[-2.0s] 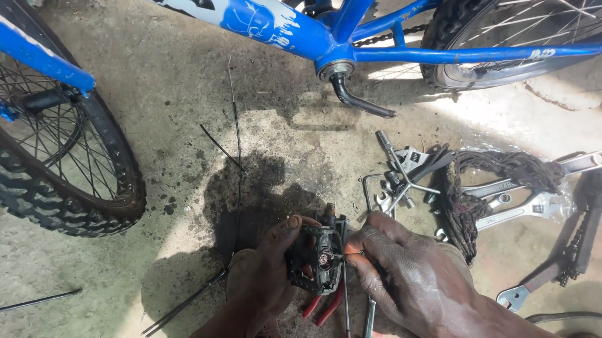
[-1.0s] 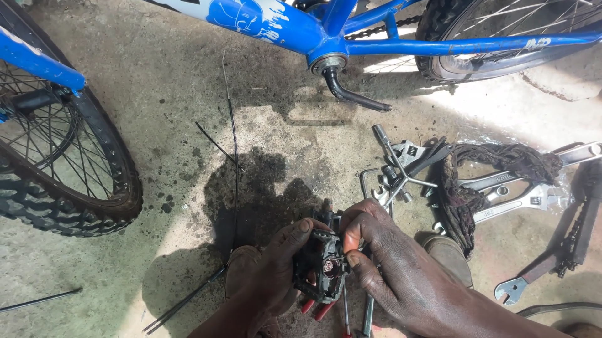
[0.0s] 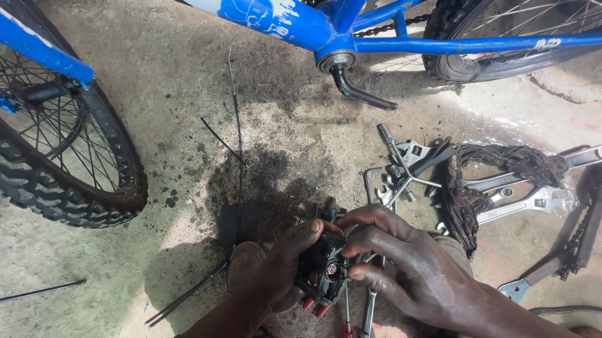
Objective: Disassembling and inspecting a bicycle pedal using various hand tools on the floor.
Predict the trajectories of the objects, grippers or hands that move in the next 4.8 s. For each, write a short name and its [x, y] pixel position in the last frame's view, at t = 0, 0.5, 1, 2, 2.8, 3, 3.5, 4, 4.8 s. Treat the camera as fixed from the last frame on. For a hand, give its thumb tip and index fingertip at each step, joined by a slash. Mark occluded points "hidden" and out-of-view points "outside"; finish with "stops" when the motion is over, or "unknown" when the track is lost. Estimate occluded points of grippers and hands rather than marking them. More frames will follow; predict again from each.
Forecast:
black bicycle pedal with orange reflectors: [323, 268] [329, 273] [330, 282] [337, 269] [340, 273] [343, 268] [345, 225] [337, 241] [344, 241]
left hand: [315, 225]/[336, 236] [325, 233]/[344, 240] [333, 250]/[344, 255] [319, 250]/[332, 243] [320, 242]/[332, 249] [324, 242]/[334, 244] [313, 241]/[329, 221] [312, 236]/[341, 220] [327, 245]/[345, 219]
right hand: [355, 275]/[348, 258] [360, 281]/[351, 261] [351, 312]/[334, 244] [377, 280]/[361, 255] [381, 276]/[366, 255] [383, 270]/[369, 252] [353, 239]/[365, 243] [352, 272]/[358, 229] [354, 269]/[366, 242]

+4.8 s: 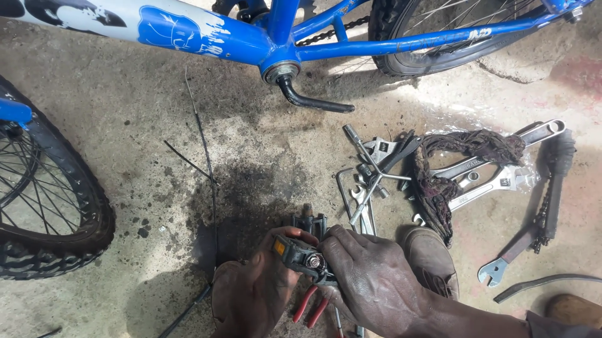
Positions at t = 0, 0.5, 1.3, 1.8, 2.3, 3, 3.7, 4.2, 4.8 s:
black bicycle pedal with orange reflectors: [303, 258] [311, 276] [308, 281] [309, 283] [304, 287] [302, 283] [295, 272] [297, 264] [330, 249]
left hand: [286, 265]/[302, 235] [295, 258]/[307, 249] [286, 249]/[306, 259] [283, 248]/[303, 260] [279, 244]/[298, 264] [278, 248]/[306, 260] [269, 245]/[283, 249] [254, 246]/[275, 241] [275, 243]/[291, 261]
right hand: [315, 287]/[326, 256] [333, 296]/[323, 263] [335, 291]/[322, 263] [336, 290]/[324, 266] [338, 292]/[324, 267] [331, 286]/[323, 261] [339, 314]/[341, 300] [344, 305]/[331, 290] [324, 276]/[327, 223]

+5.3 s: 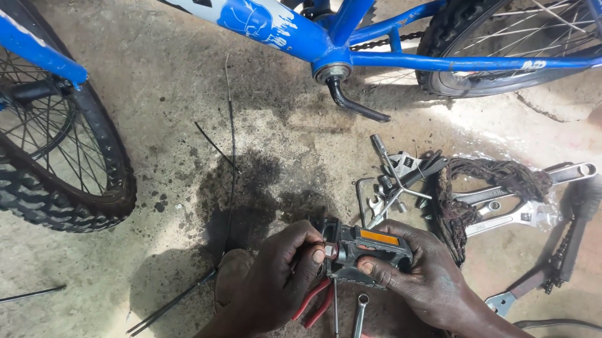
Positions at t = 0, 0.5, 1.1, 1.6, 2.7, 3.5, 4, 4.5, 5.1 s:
black bicycle pedal with orange reflectors: [371, 254] [371, 256] [391, 235] [423, 212] [320, 240] [282, 238] [281, 242] [295, 252] [326, 259]
silver combination wrench: [377, 208] [377, 208] [377, 208] [377, 208] [385, 235] [317, 243] [317, 244] [312, 274] [296, 275]
left hand: [321, 254]/[322, 256] [325, 254]/[323, 261] [312, 274]/[294, 255] outside/[318, 328] [323, 244]/[317, 232] [283, 257]/[281, 216] [287, 248]/[286, 219] [298, 244]/[307, 228] [291, 234]/[320, 209]
right hand: [362, 268]/[365, 258] [363, 267]/[365, 259] [387, 236]/[387, 230] [422, 206]/[420, 201] [369, 251]/[380, 254] [346, 266]/[331, 265] [344, 267]/[334, 264] [324, 298]/[322, 292] [329, 265]/[320, 264]

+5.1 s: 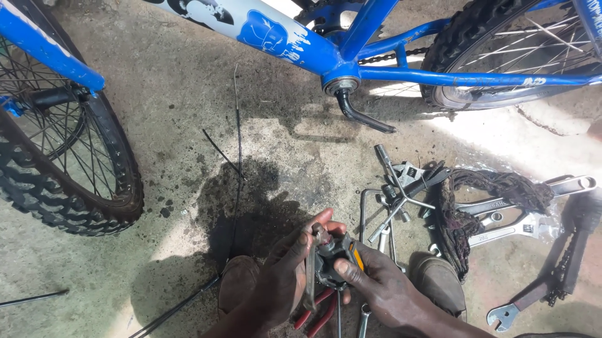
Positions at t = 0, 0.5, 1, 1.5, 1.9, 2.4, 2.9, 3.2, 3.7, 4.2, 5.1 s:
black bicycle pedal with orange reflectors: [338, 260] [357, 255] [355, 249] [351, 253] [357, 249] [359, 248] [358, 243] [378, 230] [370, 242] [368, 247] [367, 253]
silver combination wrench: [310, 274] [317, 238] [329, 241] [326, 245] [313, 281] [316, 281] [313, 278] [302, 273] [328, 245] [321, 283] [314, 279]
left hand: [305, 235]/[331, 212] [309, 239]/[331, 216] [323, 248]/[330, 235] [319, 250]/[329, 234] [321, 254]/[332, 228] [321, 251]/[333, 240] [320, 247]/[333, 221] [316, 243]/[327, 231] [324, 256]/[329, 225] [327, 254]/[325, 241] [320, 249]/[316, 239]
right hand: [340, 266]/[330, 266] [356, 255]/[351, 264] [358, 265]/[354, 219] [360, 279]/[341, 223] [367, 274]/[347, 233] [372, 271]/[353, 238] [380, 263]/[354, 227] [394, 257]/[371, 216] [386, 263]/[362, 219] [382, 263]/[361, 219] [366, 267]/[349, 227]

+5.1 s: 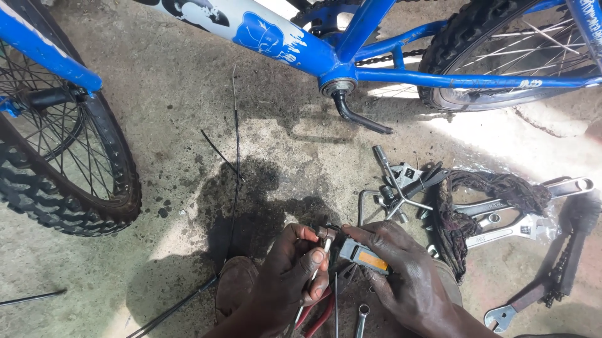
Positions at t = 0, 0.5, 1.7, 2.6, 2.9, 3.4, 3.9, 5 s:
black bicycle pedal with orange reflectors: [364, 256] [356, 259] [308, 251] [272, 229] [269, 236] [274, 233] [283, 231] [292, 214]
silver combination wrench: [311, 282] [323, 248] hidden [259, 290] [252, 303] hidden hidden [275, 295]
Y-shaped socket wrench: [403, 199] [403, 199] [403, 199] [393, 251] [393, 267] [392, 277] [408, 269] [400, 244]
left hand: [318, 252]/[314, 241] [319, 254]/[320, 238] [294, 248]/[306, 235] [265, 232]/[272, 222] [261, 227]/[268, 223] [266, 235]/[276, 218] [278, 220]/[284, 212] [279, 220]/[284, 193]
right hand: [363, 270]/[346, 230] [371, 272]/[346, 229] [331, 287]/[329, 241] [403, 264]/[389, 254] [384, 281]/[370, 264] [388, 289]/[375, 274] [391, 254]/[380, 268] [386, 224]/[390, 244]

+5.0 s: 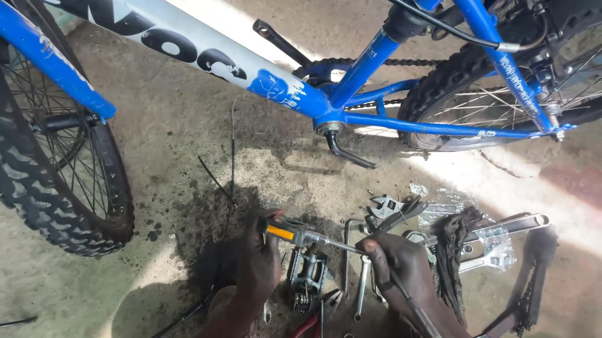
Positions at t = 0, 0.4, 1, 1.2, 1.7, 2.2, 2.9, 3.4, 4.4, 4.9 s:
black bicycle pedal with orange reflectors: [285, 232] [276, 230] [355, 243] [350, 248] [359, 258] [361, 259] [350, 276] [389, 230] [343, 197] [343, 197]
silver combination wrench: [267, 308] [266, 303] [286, 266] [287, 253] [296, 259] [299, 259] [277, 242] [266, 235] [261, 246] [261, 246]
Y-shaped socket wrench: [381, 258] [408, 251] [389, 224] stops
folding bike multi-tool: [302, 301] [302, 301] [302, 301] [302, 301] [302, 301] [302, 301] [302, 301] [302, 301] [302, 301] [328, 277]
left hand: [273, 237]/[279, 212] [268, 235]/[277, 227] [314, 255]/[311, 236] [312, 255]/[314, 246] [320, 262]/[320, 260] [324, 262]/[323, 261] [317, 256]/[321, 263] [280, 231]/[280, 230] [291, 258]/[292, 244] [298, 256]/[306, 244]
right hand: [370, 241]/[373, 259] [404, 265]/[393, 240] [361, 256]/[352, 255] [357, 260]/[348, 260] [356, 261]/[357, 251] [359, 261]/[359, 252] [358, 278]/[356, 260] [397, 227]/[396, 224] [309, 319]/[295, 294] [339, 288]/[340, 282]

